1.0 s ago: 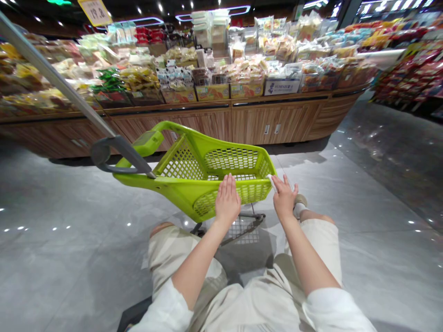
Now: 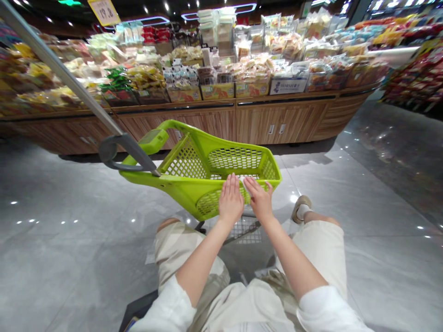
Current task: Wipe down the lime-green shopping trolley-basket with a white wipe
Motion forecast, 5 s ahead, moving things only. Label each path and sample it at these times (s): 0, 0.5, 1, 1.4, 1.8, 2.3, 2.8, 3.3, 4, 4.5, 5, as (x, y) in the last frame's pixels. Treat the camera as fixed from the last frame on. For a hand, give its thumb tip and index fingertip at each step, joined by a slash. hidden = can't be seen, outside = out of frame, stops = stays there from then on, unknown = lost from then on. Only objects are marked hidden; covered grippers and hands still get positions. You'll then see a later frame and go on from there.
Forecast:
white wipe: (246, 184) (245, 185) (273, 184) (246, 182) (251, 182) (274, 183) (255, 183) (288, 187) (268, 183) (239, 180) (275, 184)
right hand: (254, 196)/(242, 180) (252, 193)/(243, 177) (278, 194)/(271, 177) (258, 199)/(246, 180) (257, 195)/(249, 179) (280, 196)/(273, 178) (267, 197)/(257, 180) (288, 198)/(287, 180) (276, 196)/(267, 179) (247, 196)/(236, 180) (282, 196)/(275, 177)

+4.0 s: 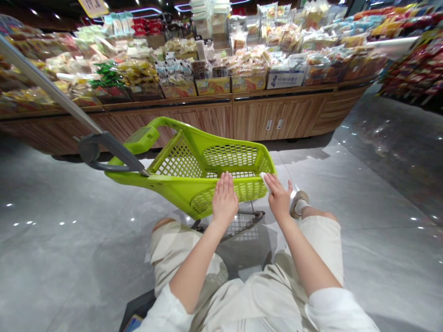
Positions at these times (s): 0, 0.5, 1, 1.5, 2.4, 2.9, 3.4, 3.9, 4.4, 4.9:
white wipe: (264, 179) (236, 177) (272, 180) (240, 181) (240, 180) (275, 180) (243, 182) (275, 178) (267, 180) (239, 181)
left hand: (233, 192)/(231, 175) (234, 192)/(233, 174) (235, 191)/(233, 173) (235, 192)/(233, 174) (236, 190)/(234, 173) (237, 191)/(236, 173) (242, 189)/(241, 172) (239, 190)/(238, 173) stops
right hand: (273, 193)/(264, 175) (244, 193)/(232, 177) (279, 192)/(271, 173) (246, 186)/(238, 171) (247, 188)/(238, 172) (282, 189)/(270, 173) (251, 185)/(242, 173) (279, 188)/(272, 171) (275, 191)/(265, 172) (247, 191)/(235, 175)

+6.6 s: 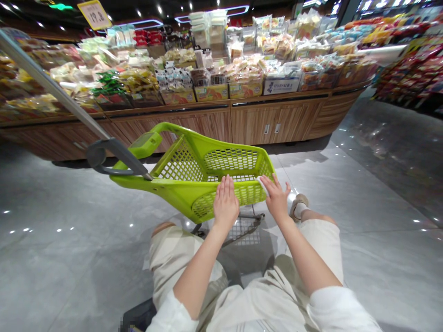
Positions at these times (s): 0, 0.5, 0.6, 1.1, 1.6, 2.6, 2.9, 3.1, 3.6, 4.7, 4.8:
white wipe: (262, 184) (239, 186) (244, 185) (257, 185) (270, 183) (252, 187) (243, 187) (261, 184) (236, 189) (242, 186) (253, 185)
right hand: (272, 196)/(261, 178) (246, 196)/(234, 179) (252, 196)/(239, 179) (261, 196)/(254, 176) (278, 197)/(269, 178) (259, 196)/(249, 178) (252, 195)/(239, 179) (271, 196)/(260, 179) (244, 195)/(233, 180) (251, 195)/(238, 181) (262, 196)/(250, 180)

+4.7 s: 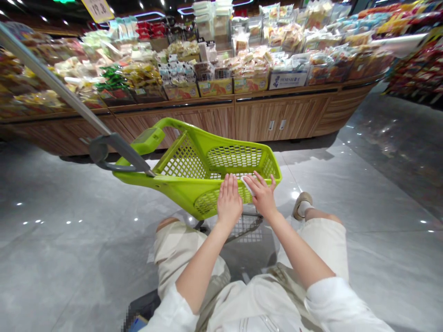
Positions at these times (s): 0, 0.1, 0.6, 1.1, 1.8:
white wipe: (246, 184) (257, 182) (254, 183) (271, 181) (245, 182)
right hand: (255, 193)/(242, 178) (267, 194)/(255, 177) (258, 192)/(250, 175) (280, 194)/(270, 175) (254, 194)/(241, 177)

